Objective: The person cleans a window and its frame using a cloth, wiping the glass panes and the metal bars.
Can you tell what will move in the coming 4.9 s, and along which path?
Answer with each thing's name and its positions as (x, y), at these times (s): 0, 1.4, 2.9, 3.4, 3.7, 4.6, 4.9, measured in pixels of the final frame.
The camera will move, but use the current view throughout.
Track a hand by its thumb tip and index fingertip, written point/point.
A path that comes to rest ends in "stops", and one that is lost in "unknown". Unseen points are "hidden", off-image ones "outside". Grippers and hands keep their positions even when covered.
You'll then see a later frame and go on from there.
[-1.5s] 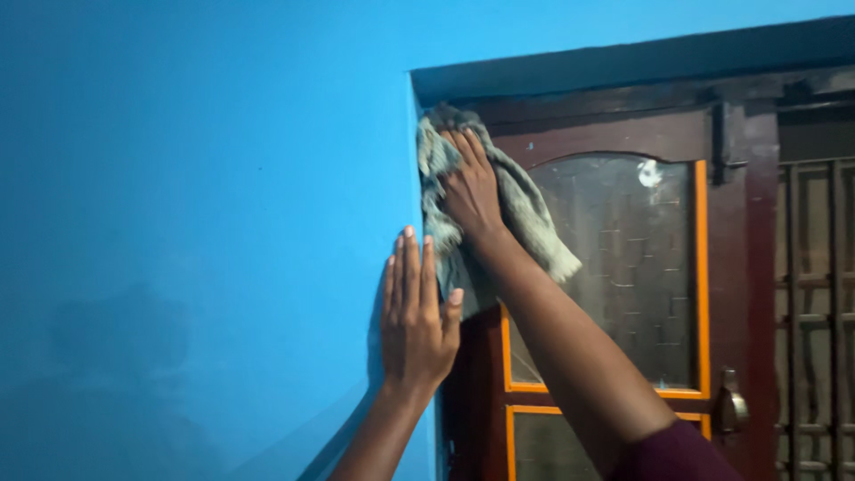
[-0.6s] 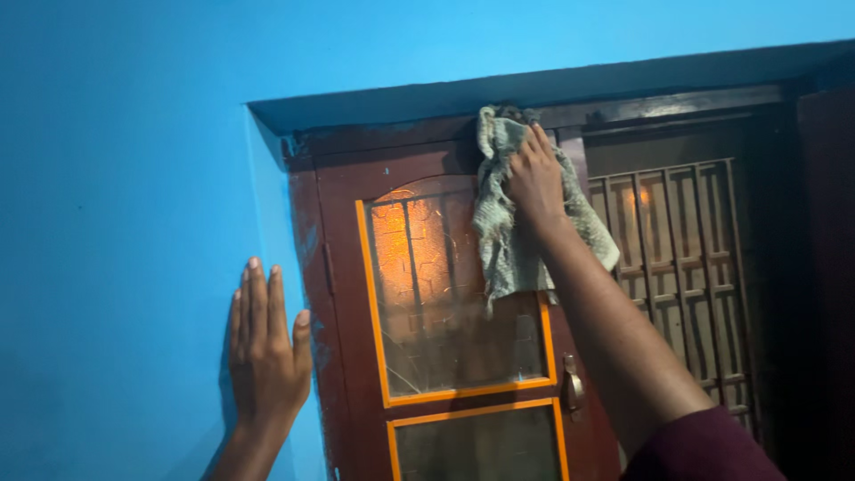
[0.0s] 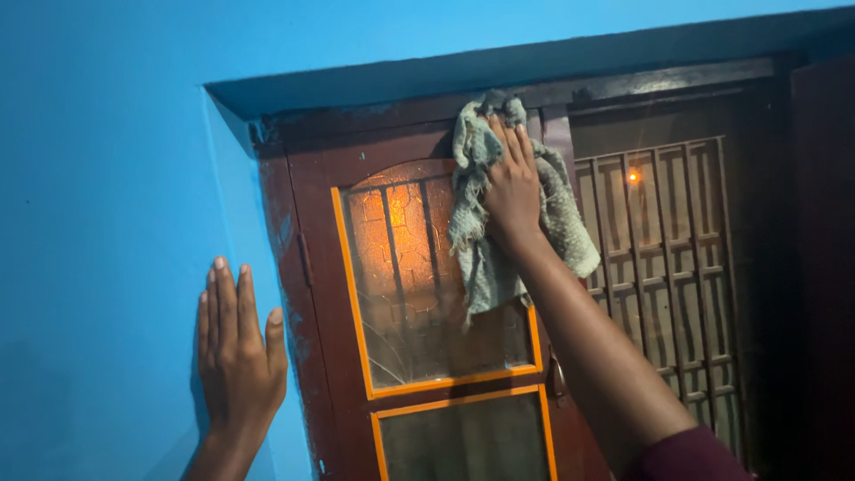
grey-green cleaning cloth: (514, 207) (536, 357) (393, 311) (438, 425) (510, 412) (374, 472) (364, 431)
left hand: (275, 310)/(242, 270) (273, 316)/(240, 275) (264, 319)/(226, 278) (266, 321)/(230, 281) (270, 344)/(237, 305) (234, 360)/(226, 317) (233, 365)/(225, 319)
right hand: (499, 169)/(488, 132) (490, 388)/(492, 333) (361, 312)/(343, 257) (412, 413)/(400, 373) (484, 398)/(489, 358) (342, 463)/(324, 427) (321, 413)/(302, 383)

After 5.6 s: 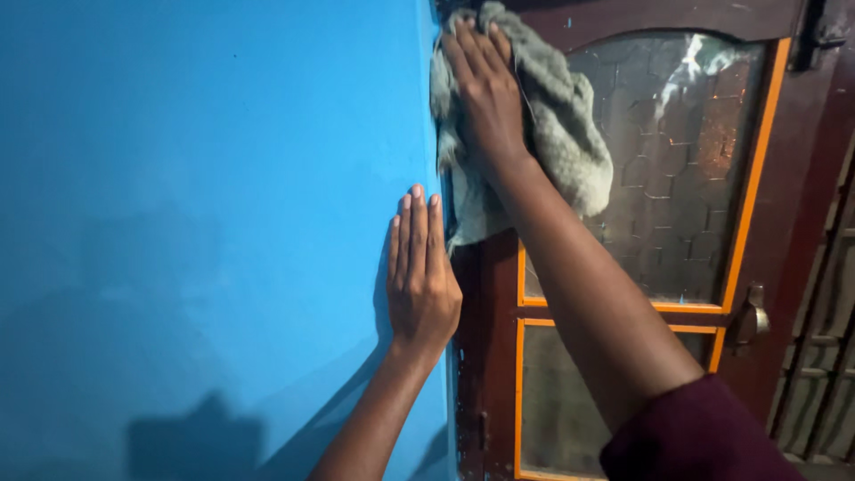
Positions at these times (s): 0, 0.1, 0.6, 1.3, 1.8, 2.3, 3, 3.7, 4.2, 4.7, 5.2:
grey-green cleaning cloth: (514, 123) (511, 123) (519, 203) (524, 324) (525, 404) outside outside (512, 437) (509, 320) (507, 303) (510, 263)
left hand: (428, 246)/(430, 197) (429, 246)/(431, 197) (434, 243)/(431, 196) (430, 253)/(433, 205) (432, 288)/(441, 246) (450, 403)/(441, 373) (448, 425)/(439, 398) (447, 428)/(440, 403) stops
right hand: (475, 80)/(450, 39) (466, 76)/(447, 27) (454, 190)/(448, 147) (464, 328)/(458, 286) (475, 411)/(458, 372) outside/(464, 459) outside (498, 411)/(485, 388) (503, 271)/(494, 245) (493, 257)/(480, 223) (500, 208)/(487, 172)

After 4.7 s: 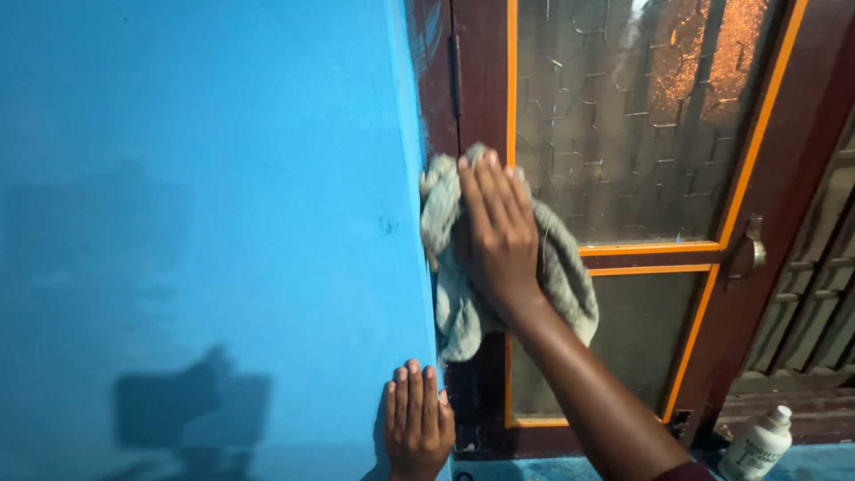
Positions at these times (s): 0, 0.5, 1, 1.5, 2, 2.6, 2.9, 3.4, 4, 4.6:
grey-green cleaning cloth: (502, 254) (506, 207) (514, 27) outside outside outside (547, 103) (538, 274) (562, 314) (713, 308)
left hand: (440, 394)/(428, 369) (436, 395)/(424, 370) (427, 382)/(423, 372) (436, 381)/(421, 359) (523, 227)/(510, 155) (557, 184)/(484, 94) (555, 218)/(481, 131) (521, 314)/(470, 266) (580, 332)/(521, 283) (760, 346)/(717, 281)
right hand: (482, 201)/(467, 161) (491, 139)/(475, 92) outside outside outside outside (499, 51)/outside (481, 252)/(472, 216) (527, 307)/(519, 281) (696, 290)/(699, 269)

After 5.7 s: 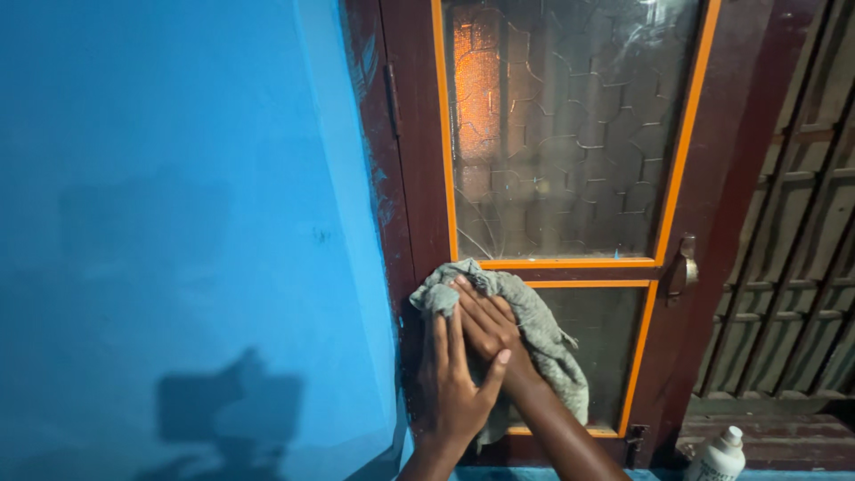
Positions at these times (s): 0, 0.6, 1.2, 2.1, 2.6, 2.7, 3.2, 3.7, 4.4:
grey-green cleaning cloth: (501, 337) (625, 333) (631, 340) (615, 435) (510, 462) (509, 469) (541, 466) (599, 468) (601, 473)
left hand: (508, 355)/(452, 307) (640, 372)/(591, 304) (664, 380)/(629, 320) outside/(587, 429) outside/(466, 454) outside/(455, 457) outside/(490, 446) outside/(551, 447) outside/(541, 454)
right hand: (463, 321)/(454, 297) (600, 317)/(594, 291) (605, 334)/(618, 317) (594, 457)/(592, 428) (476, 479)/(465, 447) (466, 480)/(457, 446) (498, 477)/(486, 447) outside/(548, 455) outside/(536, 451)

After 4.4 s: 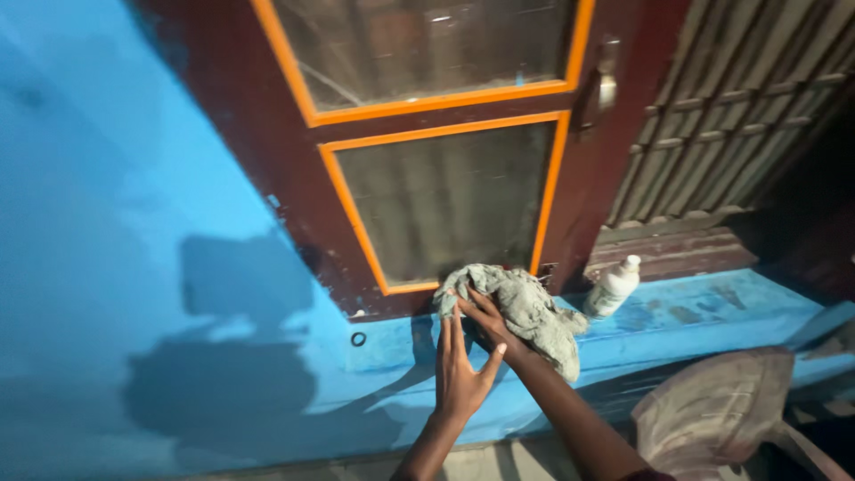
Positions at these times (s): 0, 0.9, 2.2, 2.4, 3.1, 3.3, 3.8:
grey-green cleaning cloth: (512, 310) (469, 303) (701, 257) (718, 264) (642, 330) (552, 344) (437, 337)
maroon window shutter with orange trim: (444, 91) (444, 91) (440, 36) (455, 51) (303, 203) (159, 255) (80, 249)
left hand: (504, 347)/(452, 307) (444, 379)/(415, 311) (685, 170)/(630, 99) (719, 213)/(671, 137) outside outside outside
right hand: (469, 322)/(459, 298) (449, 310)/(430, 285) (749, 205)/(760, 168) (769, 202)/(776, 162) (740, 261)/(713, 206) (609, 261)/(595, 212) (462, 278)/(461, 232)

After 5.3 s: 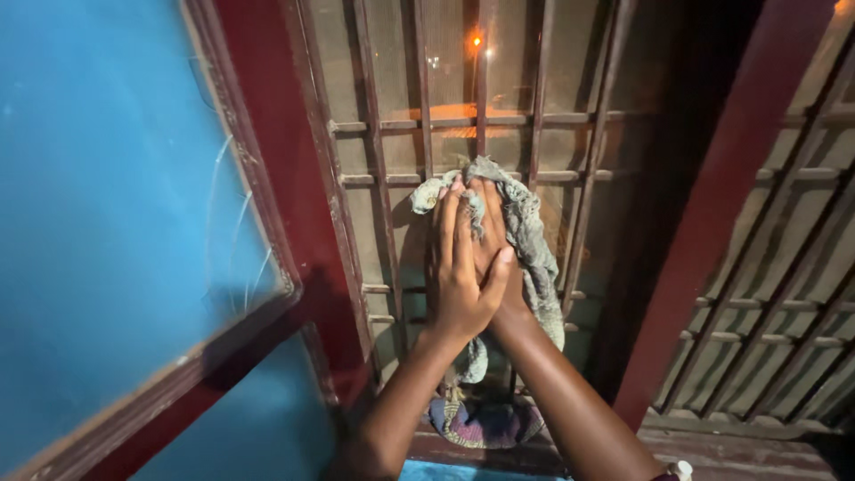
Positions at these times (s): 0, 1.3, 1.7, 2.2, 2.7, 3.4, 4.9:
grey-green cleaning cloth: (497, 254) (486, 276) (494, 169) (503, 23) (524, 47) (540, 26) (604, 0)
left hand: (506, 251)/(462, 198) (499, 286)/(453, 234) (525, 126)/(457, 33) outside outside outside outside
right hand: (466, 233)/(466, 188) (445, 261)/(456, 211) (475, 126)/(477, 58) outside outside outside outside

